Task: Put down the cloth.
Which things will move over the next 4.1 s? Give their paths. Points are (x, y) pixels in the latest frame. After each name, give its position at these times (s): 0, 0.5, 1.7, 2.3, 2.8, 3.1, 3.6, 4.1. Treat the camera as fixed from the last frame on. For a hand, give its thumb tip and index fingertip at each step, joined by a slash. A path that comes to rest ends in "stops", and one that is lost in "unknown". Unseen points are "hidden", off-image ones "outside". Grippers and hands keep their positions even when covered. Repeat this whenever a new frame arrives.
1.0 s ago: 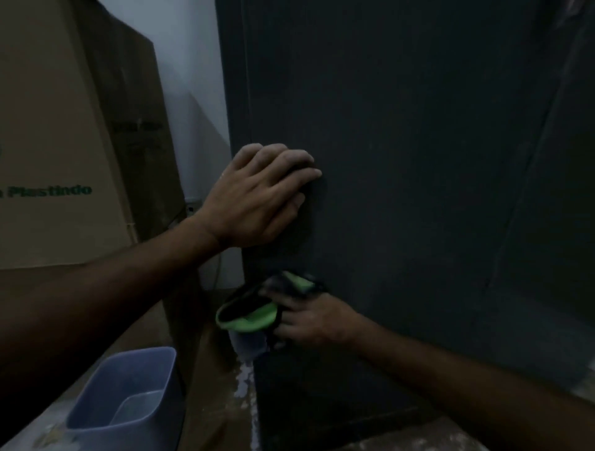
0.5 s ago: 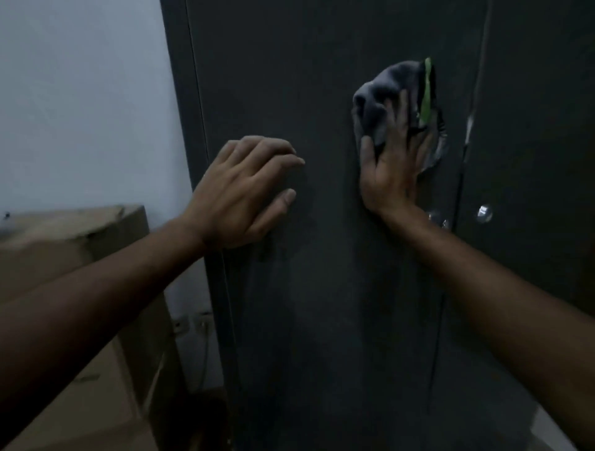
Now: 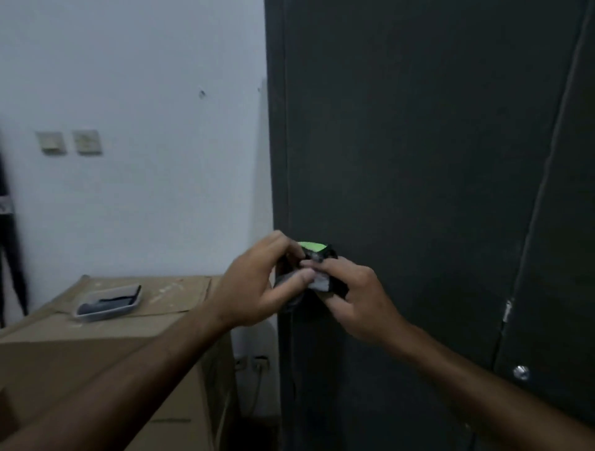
gray and green cleaning cloth: (309, 270) (183, 249) (97, 291) (84, 291) (84, 274) (86, 272) (102, 289) (107, 301)
left hand: (311, 271)/(302, 261) (145, 214)/(139, 207) (76, 279)/(86, 253) (76, 257)/(83, 249) (71, 271)/(80, 263) (78, 272)/(69, 271) (92, 282)/(95, 271) (104, 298)/(97, 307)
right hand: (317, 284)/(304, 267) (186, 187)/(189, 202) (105, 279)/(119, 285) (73, 275)/(99, 267) (85, 264)/(98, 258) (93, 265)/(107, 266) (116, 282)/(127, 272) (118, 293)/(130, 297)

